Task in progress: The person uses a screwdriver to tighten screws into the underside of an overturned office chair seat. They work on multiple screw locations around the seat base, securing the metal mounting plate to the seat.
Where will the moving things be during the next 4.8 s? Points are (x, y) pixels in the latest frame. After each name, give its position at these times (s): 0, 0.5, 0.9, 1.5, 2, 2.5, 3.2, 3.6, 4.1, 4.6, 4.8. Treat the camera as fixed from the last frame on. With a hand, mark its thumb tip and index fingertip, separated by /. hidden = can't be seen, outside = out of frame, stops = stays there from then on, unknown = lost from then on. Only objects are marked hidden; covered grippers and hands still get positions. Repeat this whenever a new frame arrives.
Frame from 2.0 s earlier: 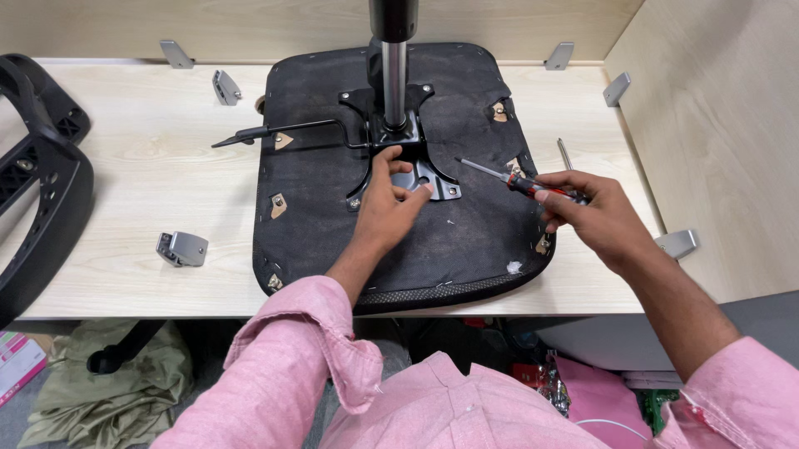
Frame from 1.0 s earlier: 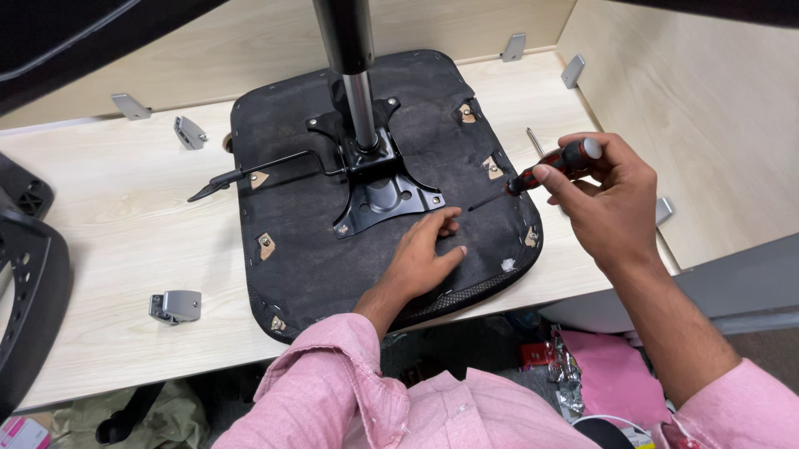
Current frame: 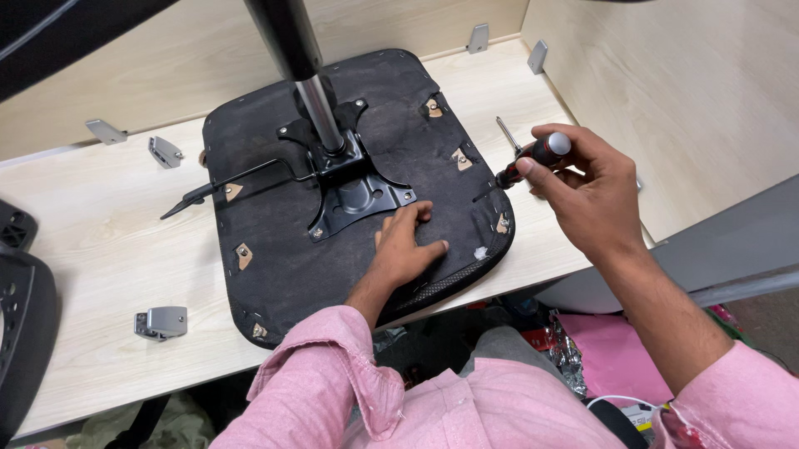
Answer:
red and black screwdriver: (524, 166) (537, 167) (551, 158) (537, 157) (537, 153) (532, 155) (536, 160) (530, 168) (524, 178) (538, 154) (536, 155)
left hand: (444, 250)/(427, 207) (472, 229)/(463, 206) (491, 238)/(479, 213) (494, 232)/(483, 217) (492, 234)/(484, 223) (491, 227)/(483, 218) (494, 229)/(486, 221) (496, 226)/(484, 225) (495, 228)/(480, 224) (499, 227)/(487, 224) (498, 227)/(487, 221)
right hand: (524, 165)/(532, 136) (536, 169)/(535, 138) (549, 157)/(543, 126) (532, 157)/(521, 127) (534, 155)/(521, 125) (528, 161)/(513, 130) (536, 172)/(515, 130) (518, 184)/(511, 139) (506, 194)/(498, 159) (527, 162)/(509, 128) (517, 173)/(512, 133)

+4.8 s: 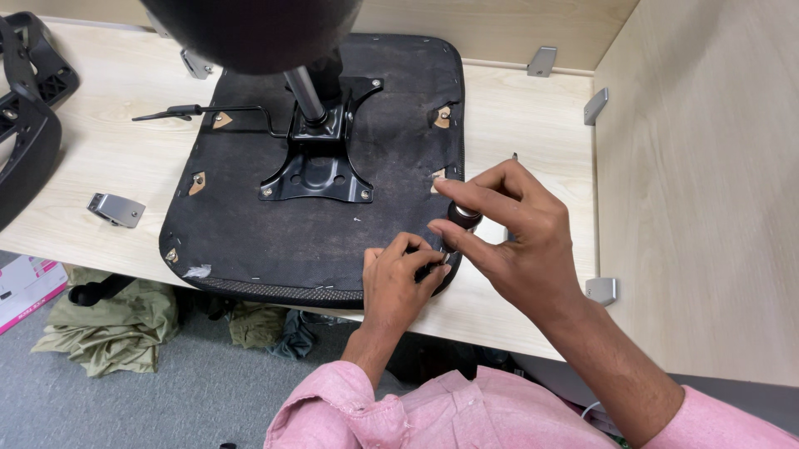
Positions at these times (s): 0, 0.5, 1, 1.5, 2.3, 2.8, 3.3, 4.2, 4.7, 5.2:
red and black screwdriver: (461, 220) (461, 233) (466, 235) (450, 238) (453, 227) (454, 220) (456, 229) (458, 224) stops
right hand: (436, 229)/(441, 186) (455, 239)/(435, 195) (457, 239)/(444, 197) (444, 253)/(423, 203) (432, 240)/(426, 207) (456, 220)/(448, 182) (442, 236)/(442, 206) (440, 230)/(441, 192) (450, 228)/(450, 187) (461, 233)/(450, 202)

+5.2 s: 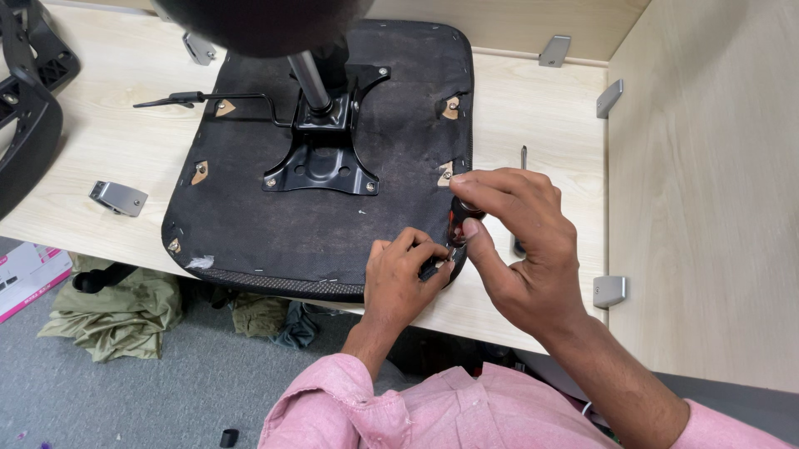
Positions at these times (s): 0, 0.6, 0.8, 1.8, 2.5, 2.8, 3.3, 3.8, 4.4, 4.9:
red and black screwdriver: (462, 218) (460, 223) (461, 218) (465, 221) (458, 231) (460, 230) (461, 225) (461, 231) (469, 230) (455, 236)
right hand: (469, 228)/(458, 196) (448, 235)/(456, 206) (459, 225)/(457, 203) (472, 220)/(463, 194) (450, 249)/(446, 215) (458, 236)/(445, 207) (442, 245)/(437, 215) (458, 242)/(441, 210) (463, 241)/(447, 211) (451, 255)/(434, 225)

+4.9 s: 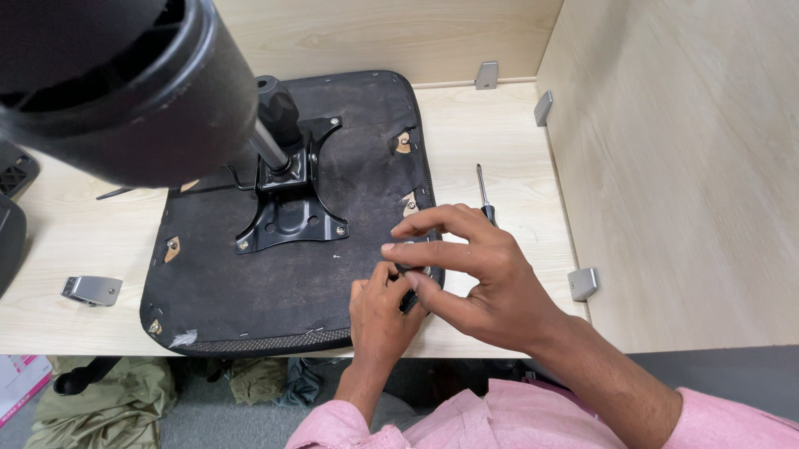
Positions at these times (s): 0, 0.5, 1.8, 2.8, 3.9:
red and black screwdriver: (413, 266) (416, 261) (416, 265) (384, 250) (384, 233)
right hand: (413, 283)/(391, 260) (412, 278)/(394, 253) (411, 275)/(389, 249) (381, 254)/(364, 230) (391, 224)/(383, 192)

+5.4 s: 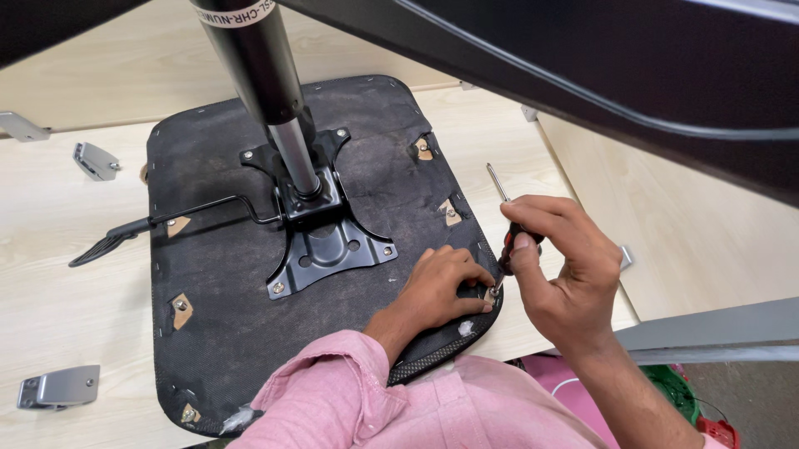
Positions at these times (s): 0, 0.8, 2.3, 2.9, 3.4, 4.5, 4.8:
red and black screwdriver: (514, 247) (509, 250) (536, 245) (541, 254) (550, 250) (565, 244) (552, 255)
left hand: (489, 311)/(490, 288) (493, 311)/(491, 288) (496, 288)/(476, 281) (497, 293)/(482, 272) (499, 276)/(484, 263) (497, 279)/(482, 280) (508, 293)/(490, 283)
right hand: (520, 232)/(508, 209) (489, 253)/(499, 222) (525, 250)/(525, 210) (540, 266)/(517, 235) (545, 259)/(527, 229) (561, 263)/(550, 218) (535, 272)/(525, 243)

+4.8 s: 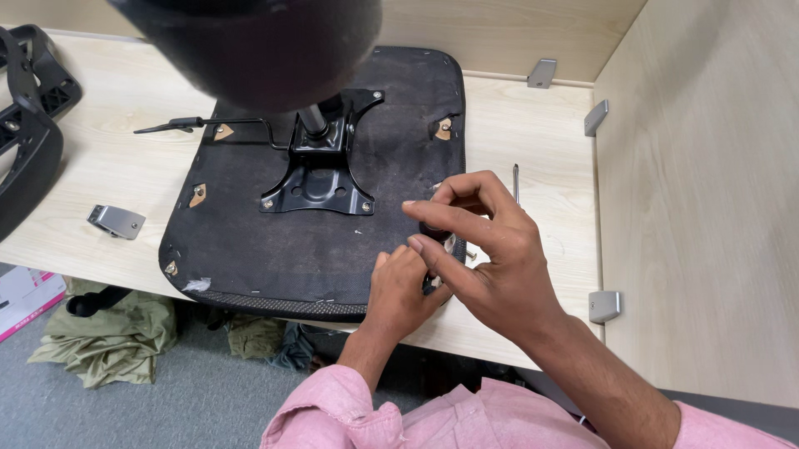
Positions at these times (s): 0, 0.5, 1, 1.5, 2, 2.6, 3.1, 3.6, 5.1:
red and black screwdriver: (436, 233) (432, 233) (421, 239) (419, 241) (427, 232) (422, 237) (432, 223) (435, 221) (431, 230)
right hand: (416, 245)/(409, 212) (420, 250)/(410, 212) (418, 258)/(403, 219) (423, 257)/(400, 223) (424, 246)/(407, 211) (425, 250)/(402, 209) (432, 238)/(422, 195) (430, 231)/(418, 200) (428, 244)/(417, 210)

